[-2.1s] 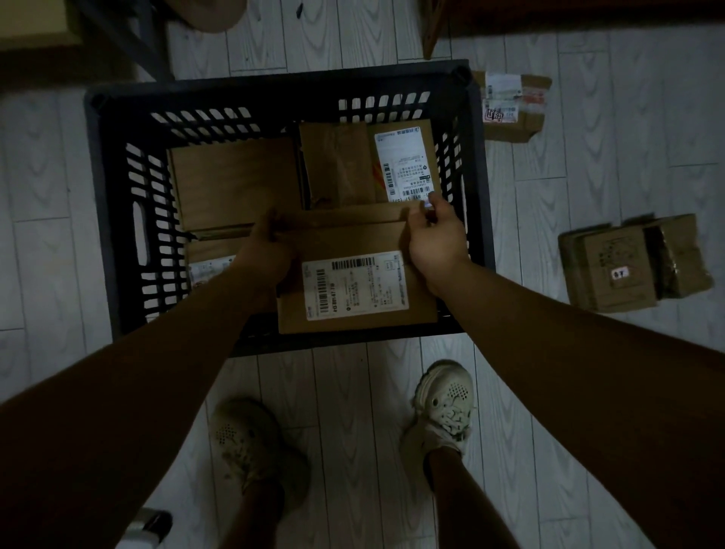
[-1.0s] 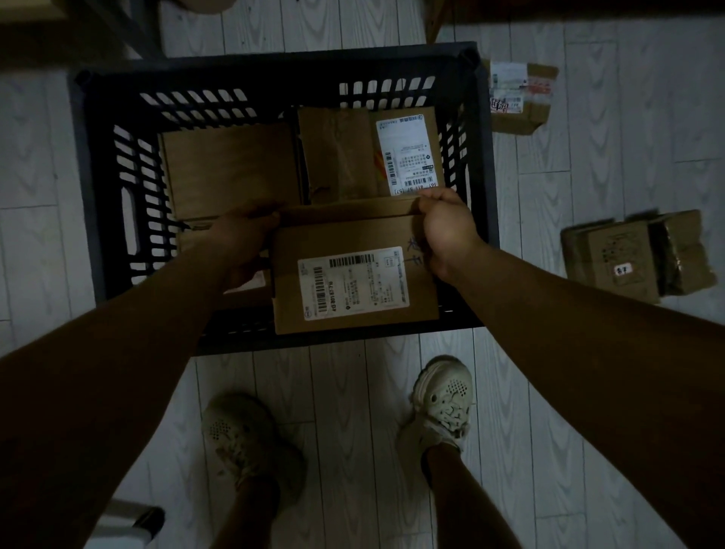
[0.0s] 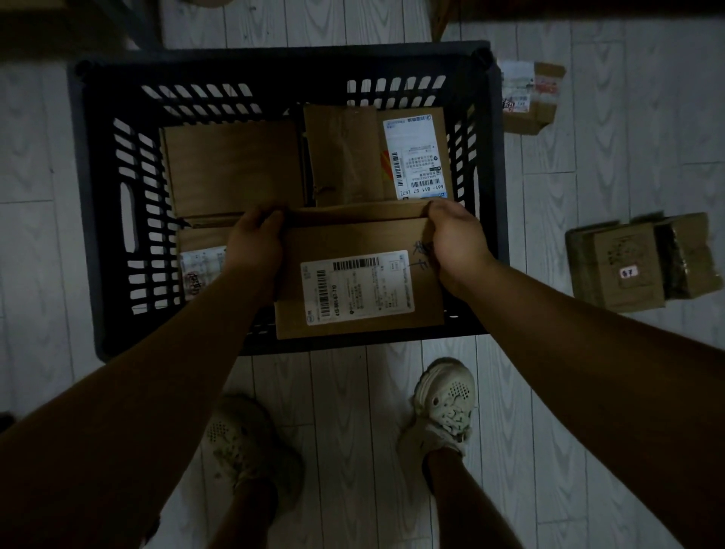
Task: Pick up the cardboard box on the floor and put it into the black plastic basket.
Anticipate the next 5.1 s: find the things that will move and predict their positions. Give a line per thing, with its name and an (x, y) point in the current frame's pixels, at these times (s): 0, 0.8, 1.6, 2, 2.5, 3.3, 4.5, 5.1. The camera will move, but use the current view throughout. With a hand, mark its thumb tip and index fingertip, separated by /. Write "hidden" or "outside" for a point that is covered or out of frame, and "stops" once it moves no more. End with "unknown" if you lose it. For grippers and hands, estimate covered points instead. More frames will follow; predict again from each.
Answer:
cardboard box with white barcode label: (358, 274) (358, 276) (359, 282) (377, 277) (380, 279) (383, 276) (384, 274) (384, 270)
left hand: (274, 208)/(285, 200) (275, 214)/(279, 215) (281, 210)/(298, 217) (325, 208)/(313, 213) (351, 226)/(328, 219) (350, 235)/(312, 219) (345, 269)/(318, 225) (706, 217)/(616, 154)
right hand: (431, 205)/(416, 198) (434, 201)/(416, 199) (436, 205)/(419, 210) (414, 235)/(432, 207) (395, 265)/(427, 210) (405, 252)/(434, 212) (433, 287)/(446, 232) outside

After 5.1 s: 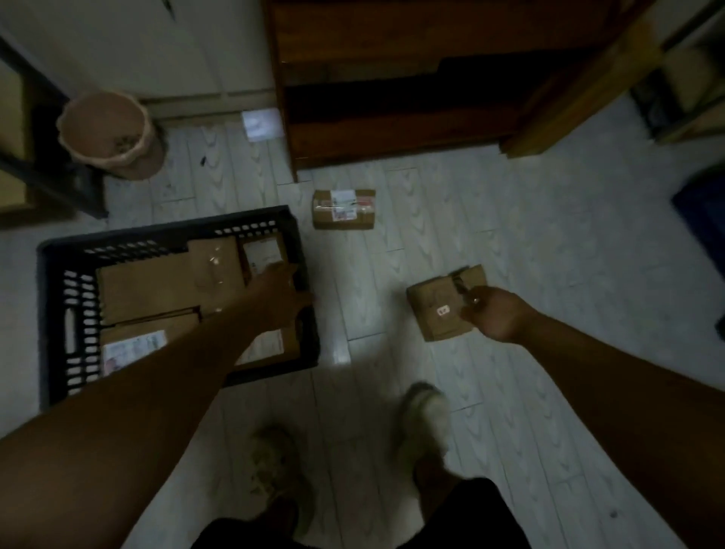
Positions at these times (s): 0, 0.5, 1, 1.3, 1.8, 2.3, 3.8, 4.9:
printed cardboard box with small number sticker: (438, 308) (438, 308) (437, 307) (437, 305) (444, 266) (336, 269) (135, 281) (128, 278)
left hand: (313, 292)/(295, 268) (462, 293)/(433, 280) (447, 317)/(424, 314) (442, 313)/(423, 306) (436, 279)/(422, 247) (326, 299)/(311, 290) (114, 308)/(101, 270) (149, 300)/(150, 259)
right hand: (455, 312)/(466, 296) (532, 275)/(530, 274) (448, 317)/(458, 295) (452, 318)/(459, 293) (479, 235)/(491, 195) (388, 249)/(387, 224) (143, 304)/(150, 262) (268, 334)/(293, 318)

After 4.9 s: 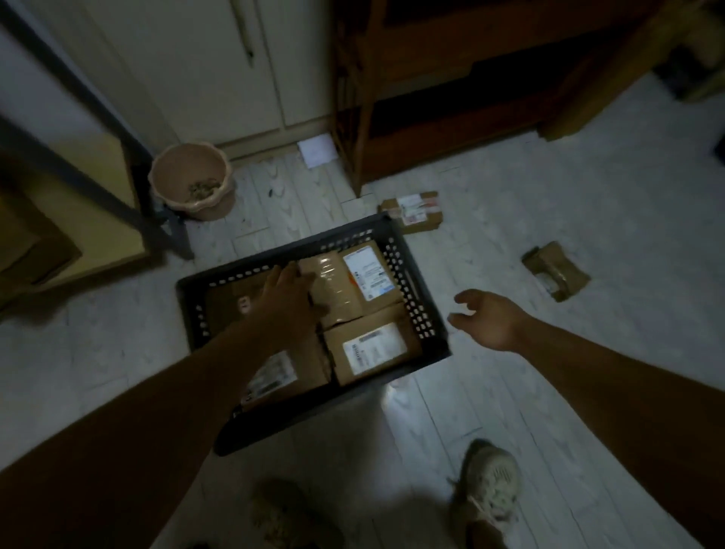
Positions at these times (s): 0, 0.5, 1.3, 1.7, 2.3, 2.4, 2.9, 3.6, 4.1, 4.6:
small cardboard box wrapped in clear tape: (556, 271) (556, 271) (556, 271) (556, 278) (604, 185) (636, 151) outside hidden hidden (21, 29)
left hand: (326, 304)/(310, 270) (589, 286)/(559, 255) (586, 244)/(555, 229) (561, 252)/(542, 251) (611, 172)/(593, 160) (646, 131)/(627, 119) outside unknown
right hand: (447, 316)/(454, 301) outside (644, 265)/(644, 272) (585, 264)/(577, 279) (644, 177)/(640, 176) (687, 140)/(682, 137) outside unknown

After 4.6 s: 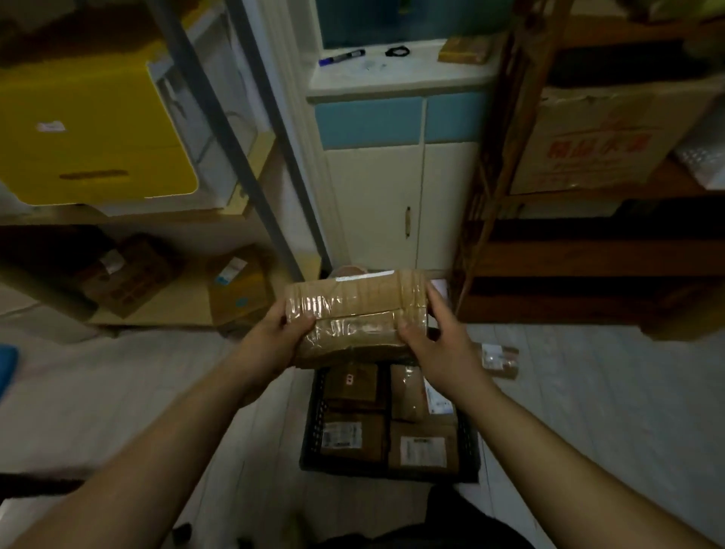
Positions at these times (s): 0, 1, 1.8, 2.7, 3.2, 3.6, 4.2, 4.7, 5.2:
small cardboard box wrapped in clear tape: (356, 317) (349, 416) stops
left hand: (310, 310)/(312, 294) (340, 417)/(332, 394) (339, 425)/(335, 394) (423, 383)/(402, 338) (696, 367)/(632, 306) outside/(667, 281) (597, 297)/(571, 290) (514, 344)/(490, 335) (491, 362)/(483, 359)
right hand: (397, 318)/(413, 273) (366, 417)/(376, 397) (359, 420)/(374, 412) (552, 429)/(579, 399) outside outside (681, 310)/(675, 294) (551, 345)/(550, 341) (505, 363)/(503, 360)

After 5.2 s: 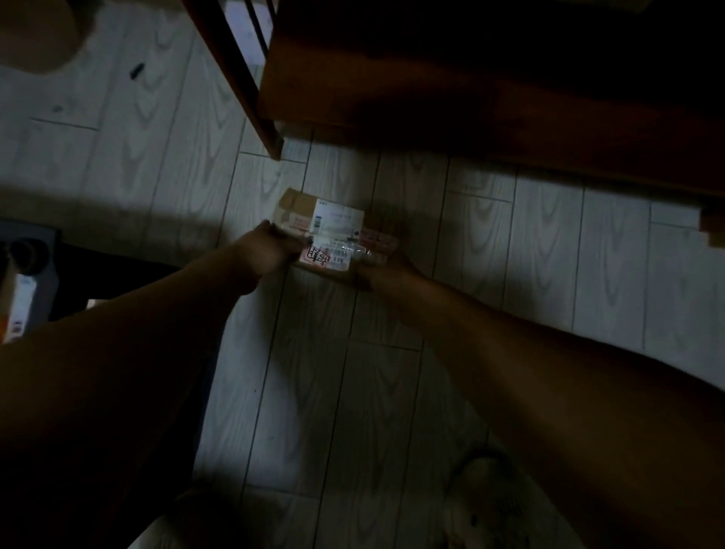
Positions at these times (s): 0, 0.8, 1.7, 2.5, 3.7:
small cardboard box with red-printed tape and label: (334, 238) hidden hidden hidden outside

